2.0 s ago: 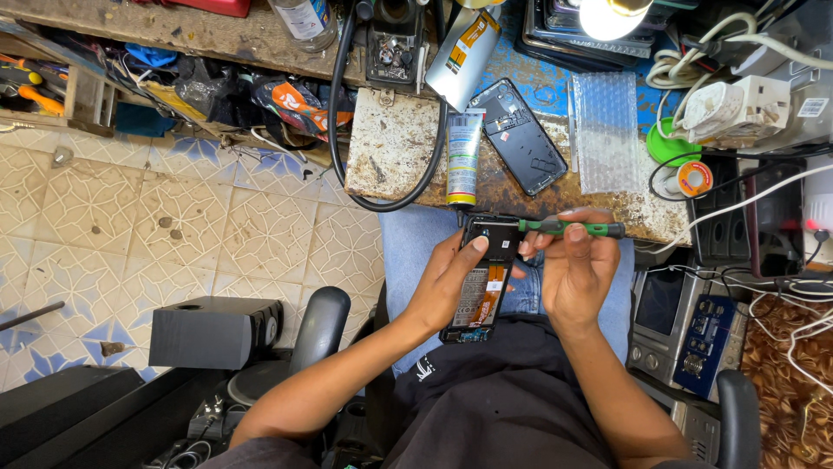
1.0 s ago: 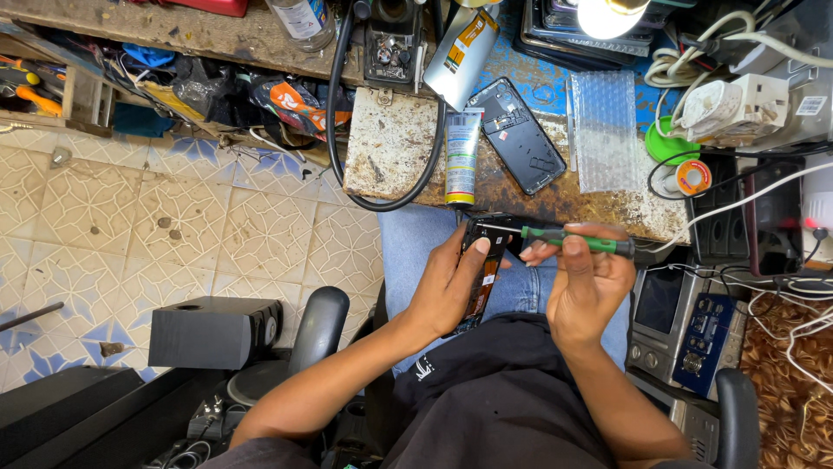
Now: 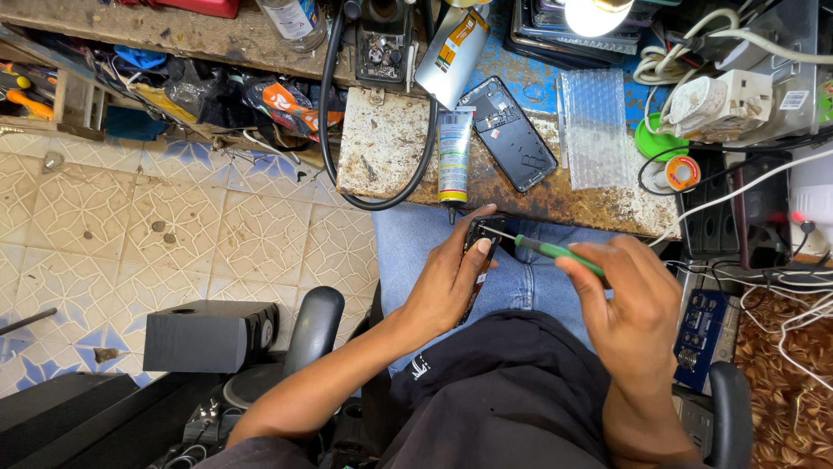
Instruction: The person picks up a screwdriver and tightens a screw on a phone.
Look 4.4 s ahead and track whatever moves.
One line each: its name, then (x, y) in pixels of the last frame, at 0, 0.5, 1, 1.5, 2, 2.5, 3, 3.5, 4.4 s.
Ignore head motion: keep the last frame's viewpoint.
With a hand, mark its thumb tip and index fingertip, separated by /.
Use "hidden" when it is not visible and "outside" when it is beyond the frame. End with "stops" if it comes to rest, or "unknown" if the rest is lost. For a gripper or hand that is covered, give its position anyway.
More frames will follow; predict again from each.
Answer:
opened black smartphone: (479, 271) (477, 269) (483, 270) (487, 275) (488, 277) (493, 284) (472, 267) stops
green-handled screwdriver: (547, 250) (544, 255) (543, 261) (553, 260) (552, 265) (561, 259) (605, 176) (580, 168) (587, 252)
left hand: (483, 242)/(493, 207) (480, 239)/(489, 203) (485, 243)/(494, 207) (492, 251)/(501, 216) (492, 250)/(503, 220) (497, 254)/(509, 224) (479, 233)/(489, 205) (479, 230)/(492, 213) (422, 200)/(506, 211)
right hand: (562, 262)/(576, 255) (548, 279)/(572, 258) (549, 276)/(565, 267) (559, 272)/(583, 264) (552, 272)/(575, 274) (556, 264)/(584, 270) (601, 175)/(611, 168) (578, 170)/(584, 161) (607, 264)/(609, 256)

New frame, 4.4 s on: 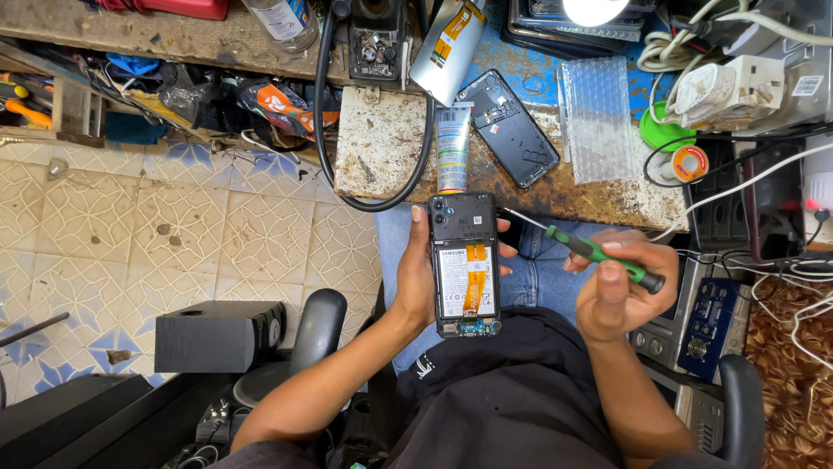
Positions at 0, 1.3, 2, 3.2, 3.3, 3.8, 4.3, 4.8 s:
left hand: (418, 202)/(504, 210) (435, 208)/(511, 218) (436, 206)/(513, 216) (478, 236)/(497, 202) (480, 240)/(499, 204) (463, 226)/(500, 219) (443, 220)/(498, 195) (449, 225)/(502, 200)
right hand: (609, 263)/(611, 254) (593, 255)/(602, 249) (595, 256)/(603, 249) (590, 257)/(599, 257) (592, 262)/(600, 259) (608, 261)/(618, 253) (595, 256)/(600, 251) (594, 258)/(602, 256)

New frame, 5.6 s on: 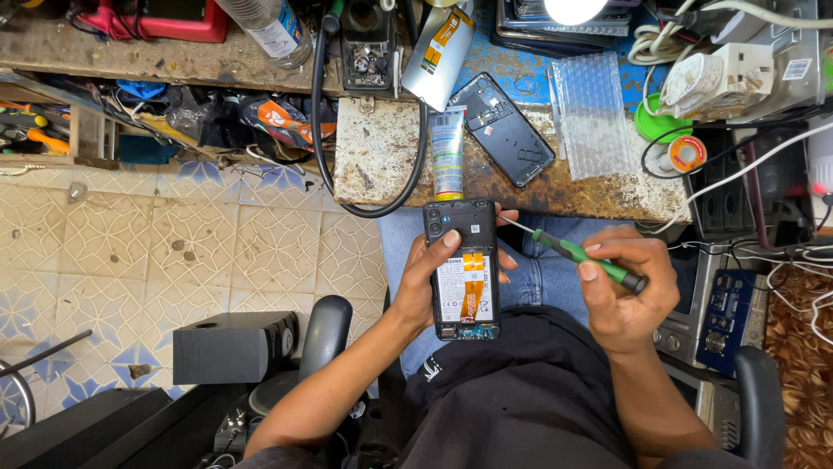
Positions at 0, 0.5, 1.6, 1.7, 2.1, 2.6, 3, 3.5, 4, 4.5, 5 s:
opened black smartphone: (463, 270) (465, 268) (468, 262) (469, 263) (465, 268) (467, 267) (473, 267) (476, 270) (486, 272) stops
green-handled screwdriver: (579, 254) (590, 266) (565, 248) (564, 248) (562, 237) (562, 235) (568, 235) (571, 237) (579, 235) (573, 227) (574, 229)
left hand: (456, 235)/(500, 208) (465, 239)/(492, 201) (493, 250)/(504, 217) (492, 248)/(503, 226) (484, 243)/(500, 227) (435, 239)/(505, 231) (444, 236)/(508, 229) (450, 235)/(508, 229) (462, 239)/(519, 241) (464, 232)/(516, 239) (472, 241)/(518, 242)
right hand: (590, 255)/(596, 253) (604, 283)/(621, 272) (579, 266)/(592, 254) (578, 266)/(591, 250) (579, 251)/(592, 249) (572, 252)/(584, 232) (573, 248)/(589, 232) (575, 249)/(587, 235) (579, 243)/(600, 231) (571, 235)/(585, 224) (572, 232)/(599, 237)

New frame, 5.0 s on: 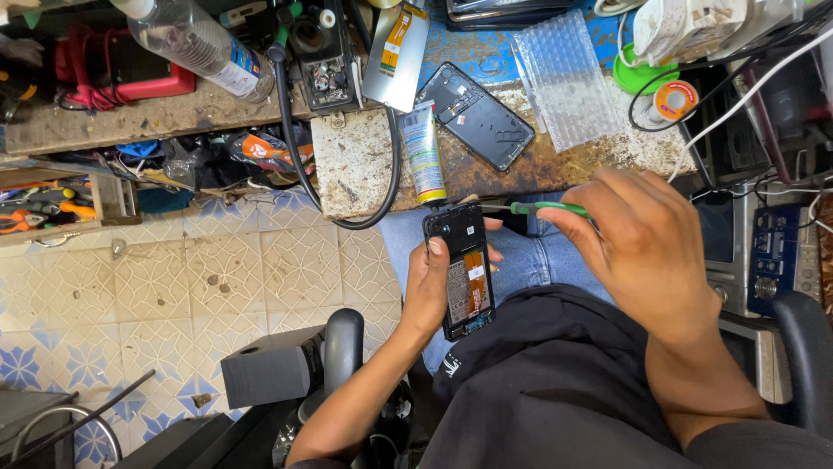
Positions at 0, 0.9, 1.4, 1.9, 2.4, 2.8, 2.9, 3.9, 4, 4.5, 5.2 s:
opened black smartphone: (462, 271) (423, 254) (550, 279) (496, 289) (481, 272) (479, 269) stops
green-handled screwdriver: (544, 208) (517, 260) (614, 186) (498, 183) (466, 94) (476, 82) (479, 81) (520, 224) (513, 230) (524, 230) (517, 219)
small black phone speaker cover: (459, 103) (459, 103) (459, 103) (459, 103) (459, 103) (459, 103) (459, 103) (489, 204) (491, 207) (470, 213) (476, 215)
left hand: (436, 242)/(495, 231) (371, 248)/(404, 188) (473, 258)/(507, 250) (498, 253)/(522, 253) (464, 233)/(492, 231) (447, 224)/(497, 223) (444, 223)/(496, 223) stops
right hand: (542, 213)/(572, 212) (489, 275)/(500, 291) (591, 208)/(577, 219) (484, 195)/(480, 186) (469, 106)/(455, 88) (473, 100)/(474, 84) (478, 96)/(480, 83) (491, 206)/(477, 183) (492, 214)/(491, 195) (485, 225)/(478, 221) (494, 211)/(484, 200)

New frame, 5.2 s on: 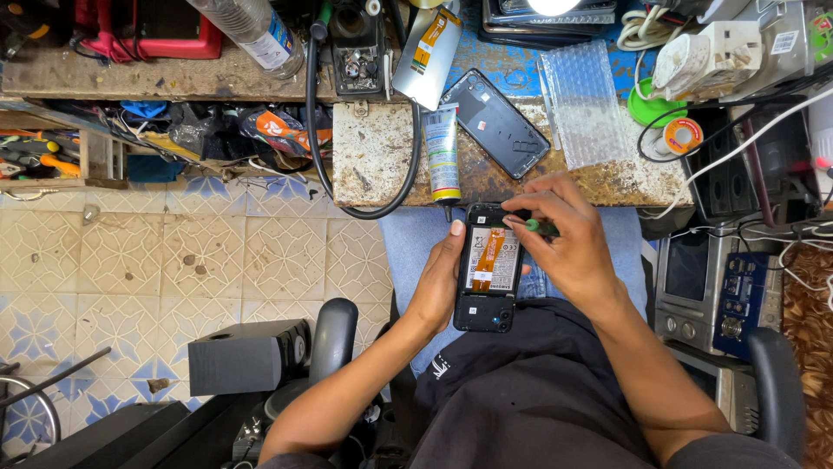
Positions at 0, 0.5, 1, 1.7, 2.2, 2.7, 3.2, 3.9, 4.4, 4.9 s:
green-handled screwdriver: (535, 225) (527, 232) (536, 230) (546, 240) (608, 236) (534, 290) (526, 293) (524, 293) (519, 295) (549, 274)
small black phone speaker cover: (495, 216) (495, 217) (494, 221) (508, 223) (550, 220) (511, 271) (510, 273) (510, 276) (506, 276) (502, 262)
left hand: (468, 214)/(515, 228) (471, 228)/(501, 243) (477, 232)/(512, 224) (470, 232)/(488, 268) (458, 235)/(489, 266) (457, 240)/(494, 260) (456, 240)/(501, 246) (467, 249)/(504, 255) (469, 236)/(503, 264) (468, 239)/(500, 273)
right hand: (513, 215)/(506, 203) (505, 227)/(499, 201) (507, 223)/(509, 214) (514, 221)/(518, 216) (558, 221)/(554, 192) (509, 263)/(484, 244) (512, 261)/(480, 245) (502, 270)/(482, 247) (499, 270)/(477, 244) (519, 239)/(497, 211)

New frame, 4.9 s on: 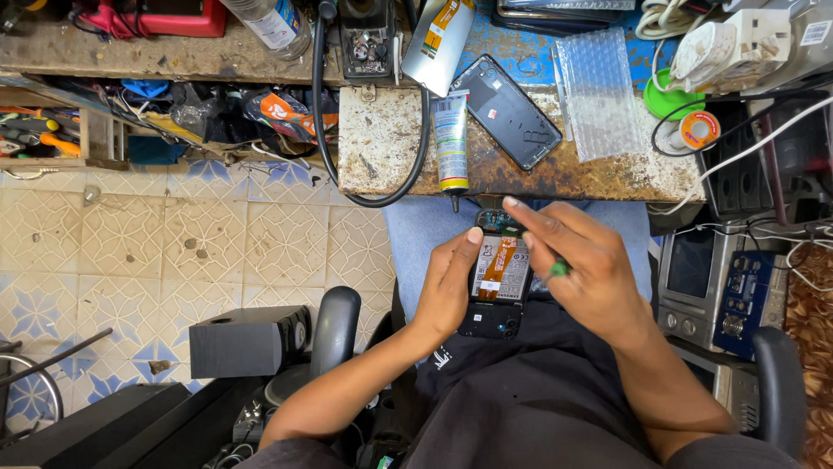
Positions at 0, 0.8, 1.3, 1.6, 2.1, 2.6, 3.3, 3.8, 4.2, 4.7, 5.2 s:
opened black smartphone: (498, 272) (500, 273) (503, 275) (501, 276) (496, 274) (496, 276) (498, 273) (501, 279) (506, 283) (511, 285) (504, 282)
green-handled screwdriver: (558, 268) (555, 245) (540, 237) (534, 234) (559, 220) (560, 219) (580, 224) (579, 249) (564, 243) (562, 241) (555, 230)
small black phone speaker cover: (509, 255) (503, 231) (506, 228) (505, 227) (500, 223) (502, 225) (499, 232) (502, 243) (506, 249) (511, 255) (504, 243)
left hand: (475, 231)/(507, 266) (476, 234)/(503, 269) (487, 233)/(516, 258) (487, 235)/(519, 246) (473, 229)/(502, 250) (478, 228)/(503, 266) (467, 235)/(499, 254) (472, 252)/(503, 253) (492, 257)/(504, 270) (499, 263)/(508, 275) (485, 246)/(503, 264)
right hand: (528, 232)/(507, 203) (515, 225)/(507, 219) (515, 217)/(510, 209) (509, 219)/(507, 211) (529, 209)/(517, 199) (531, 214)/(513, 203) (544, 231)/(533, 217) (545, 236)/(540, 229) (514, 242)/(510, 227) (516, 243)/(508, 240) (514, 227)/(504, 218)

